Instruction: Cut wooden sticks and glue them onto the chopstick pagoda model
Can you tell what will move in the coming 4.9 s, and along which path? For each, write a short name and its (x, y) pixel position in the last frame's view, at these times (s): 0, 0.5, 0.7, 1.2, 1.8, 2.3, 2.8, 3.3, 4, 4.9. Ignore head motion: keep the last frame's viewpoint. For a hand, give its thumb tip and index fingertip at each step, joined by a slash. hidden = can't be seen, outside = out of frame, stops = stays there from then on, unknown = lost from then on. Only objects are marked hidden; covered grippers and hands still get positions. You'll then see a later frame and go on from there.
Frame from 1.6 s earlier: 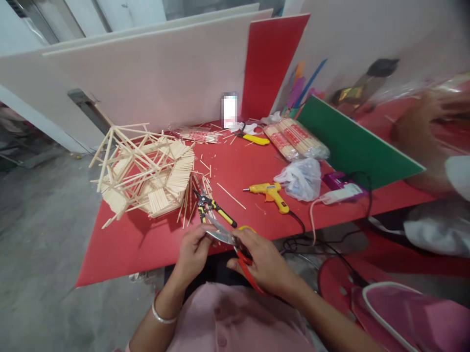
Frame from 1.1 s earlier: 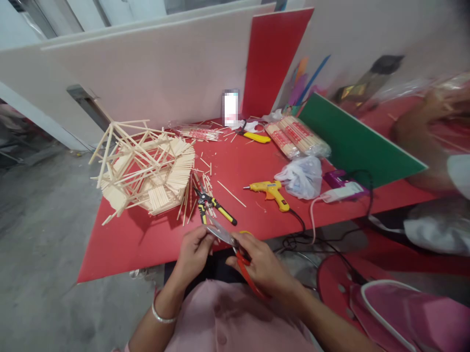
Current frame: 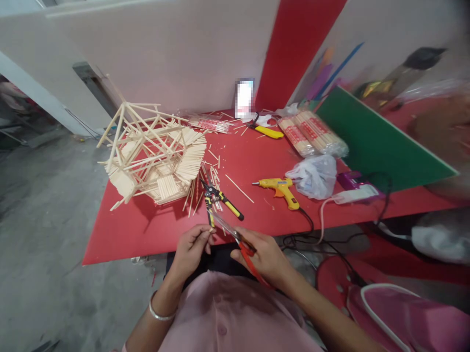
scissors with red and yellow handles: (242, 244) (237, 251) (237, 250) (251, 207) (244, 211) stops
yellow hot glue gun: (281, 187) (281, 187) (281, 187) (281, 187) (281, 187) (281, 186) (291, 183) (250, 174) (231, 164) (249, 171)
short wooden stick: (211, 232) (209, 230) (209, 229) (207, 227) (203, 221) (210, 221) (197, 223) (185, 209) (185, 198) (195, 208)
left hand: (210, 229)/(214, 235) (209, 230)/(213, 240) (209, 230)/(212, 242) (206, 222)/(209, 217) (203, 221)/(205, 217) (212, 222)/(212, 224) (201, 226)/(199, 223) (188, 215)/(186, 216) (187, 202)/(188, 206) (193, 205)/(193, 211)
right hand: (230, 253)/(229, 235) (224, 260)/(225, 241) (225, 259)/(226, 243) (251, 212)/(253, 198) (246, 218)/(246, 210) (281, 202)/(284, 191) (288, 198)/(293, 200) (232, 196)/(254, 197) (218, 177)/(237, 179) (234, 184)/(253, 190)

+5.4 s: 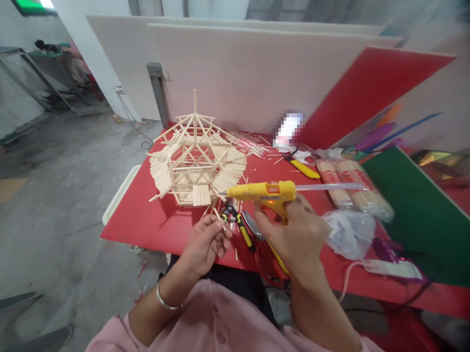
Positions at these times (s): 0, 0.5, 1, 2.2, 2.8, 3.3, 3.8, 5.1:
yellow hot glue gun: (269, 193) (240, 186) (239, 185) (244, 197) (255, 199) (305, 224) (296, 228) (296, 228)
short wooden stick: (218, 216) (214, 208) (213, 208) (211, 210) (212, 210) (212, 208) (216, 209) (213, 198)
left hand: (225, 220)/(218, 225) (218, 214)/(214, 219) (215, 214)/(213, 220) (214, 215)/(211, 221) (215, 215)/(212, 221) (216, 214)/(211, 218) (218, 214)/(215, 220) (209, 208)/(207, 216)
right hand: (259, 205)/(273, 207) (247, 191)/(251, 184) (245, 189)/(250, 186) (248, 200)/(255, 199) (249, 204)/(263, 207) (306, 227)/(308, 239) (226, 226)/(222, 220) (217, 210)/(215, 202)

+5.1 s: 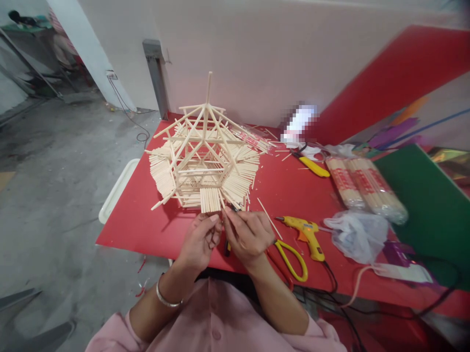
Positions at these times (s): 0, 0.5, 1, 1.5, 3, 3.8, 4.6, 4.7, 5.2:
short wooden stick: hidden hidden hidden hidden hidden hidden (250, 194) (252, 189) (244, 234)
left hand: (219, 215)/(215, 223) (219, 213)/(217, 221) (218, 210)/(217, 220) (218, 210)/(217, 219) (216, 226)/(216, 226) (214, 229)/(208, 229) (217, 232)/(212, 228) (217, 233)/(214, 229) (246, 238)/(243, 236)
right hand: (226, 216)/(226, 208) (226, 217)/(225, 207) (225, 216)/(224, 207) (226, 217)/(224, 207) (259, 246)/(256, 243) (257, 206)/(253, 206) (249, 202)/(248, 200) (253, 196)/(251, 195) (251, 234)/(242, 232)

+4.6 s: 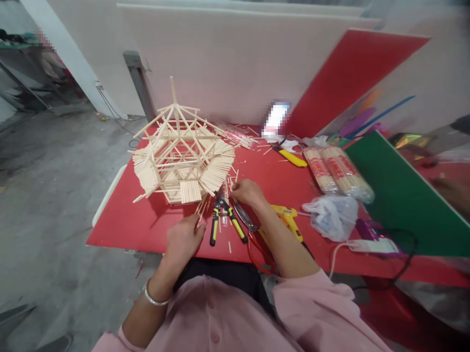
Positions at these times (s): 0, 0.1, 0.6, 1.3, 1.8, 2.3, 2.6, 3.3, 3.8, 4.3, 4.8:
short wooden stick: (234, 188) (235, 183) (225, 222) (212, 219) (226, 238) (219, 217) (207, 208) (202, 194) (202, 193) (204, 235) (207, 219)
left hand: (202, 224)/(198, 222) (202, 224)/(200, 222) (227, 225)/(225, 225) (218, 229)/(217, 231) (229, 242)/(227, 247) (221, 227)/(221, 230) (210, 219)/(214, 219) (202, 203)/(202, 214) (202, 202)/(200, 214) (201, 218)/(204, 236) (207, 215)/(210, 220)
right hand: (233, 195)/(233, 193) (236, 189)/(235, 188) (231, 221)/(223, 220) (228, 233)/(221, 233) (233, 228)/(224, 221) (239, 244)/(235, 245) (213, 231)/(208, 230) (206, 207)/(204, 215) (206, 206)/(205, 215) (221, 233)/(216, 235) (215, 239)/(213, 240)

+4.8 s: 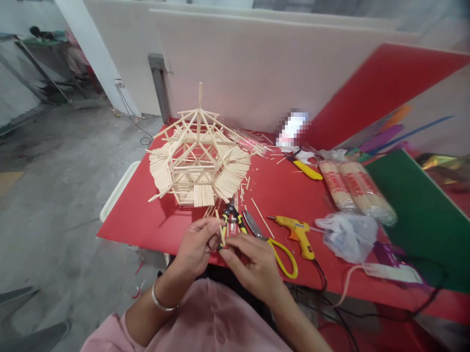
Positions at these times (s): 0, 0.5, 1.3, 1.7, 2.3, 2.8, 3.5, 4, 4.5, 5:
short wooden stick: (220, 225) (216, 203) (216, 199) (216, 199) (216, 201) (216, 200) (219, 205) (217, 203) (215, 198) (216, 198)
left hand: (220, 221)/(222, 226) (215, 209)/(218, 217) (215, 205)/(212, 219) (215, 207)/(220, 210) (215, 209)/(220, 209) (216, 208)/(220, 210) (222, 215)/(223, 216) (218, 213)/(220, 215) (217, 207)/(220, 211) (216, 206)/(220, 212)
right hand: (227, 246)/(224, 247) (218, 219)/(217, 235) (218, 213)/(218, 228) (216, 215)/(217, 228) (216, 215)/(216, 229) (216, 216)/(216, 229) (220, 224)/(218, 237) (217, 222)/(216, 235) (216, 217)/(215, 232) (217, 214)/(218, 230)

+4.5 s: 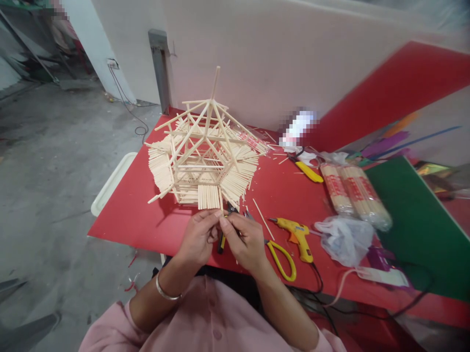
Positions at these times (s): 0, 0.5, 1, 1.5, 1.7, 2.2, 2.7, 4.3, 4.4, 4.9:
short wooden stick: (221, 200) (221, 200) (221, 201) (221, 200) (221, 200) (220, 200) (221, 200) (232, 225) (232, 229) (238, 257)
left hand: (223, 211)/(225, 214) (222, 210)/(224, 216) (222, 210)/(223, 217) (222, 210)/(224, 217) (222, 210)/(225, 216) (221, 209)/(222, 218) (221, 210)/(223, 217) (233, 239)/(235, 239) (237, 242)/(239, 243) (253, 263)/(250, 269)
right hand: (222, 221)/(220, 237) (223, 219)/(222, 235) (222, 218)/(220, 234) (222, 218)/(220, 234) (223, 219)/(220, 234) (222, 218)/(220, 232) (222, 217)/(218, 233) (237, 239)/(235, 237) (239, 241)/(237, 239) (254, 264)/(252, 261)

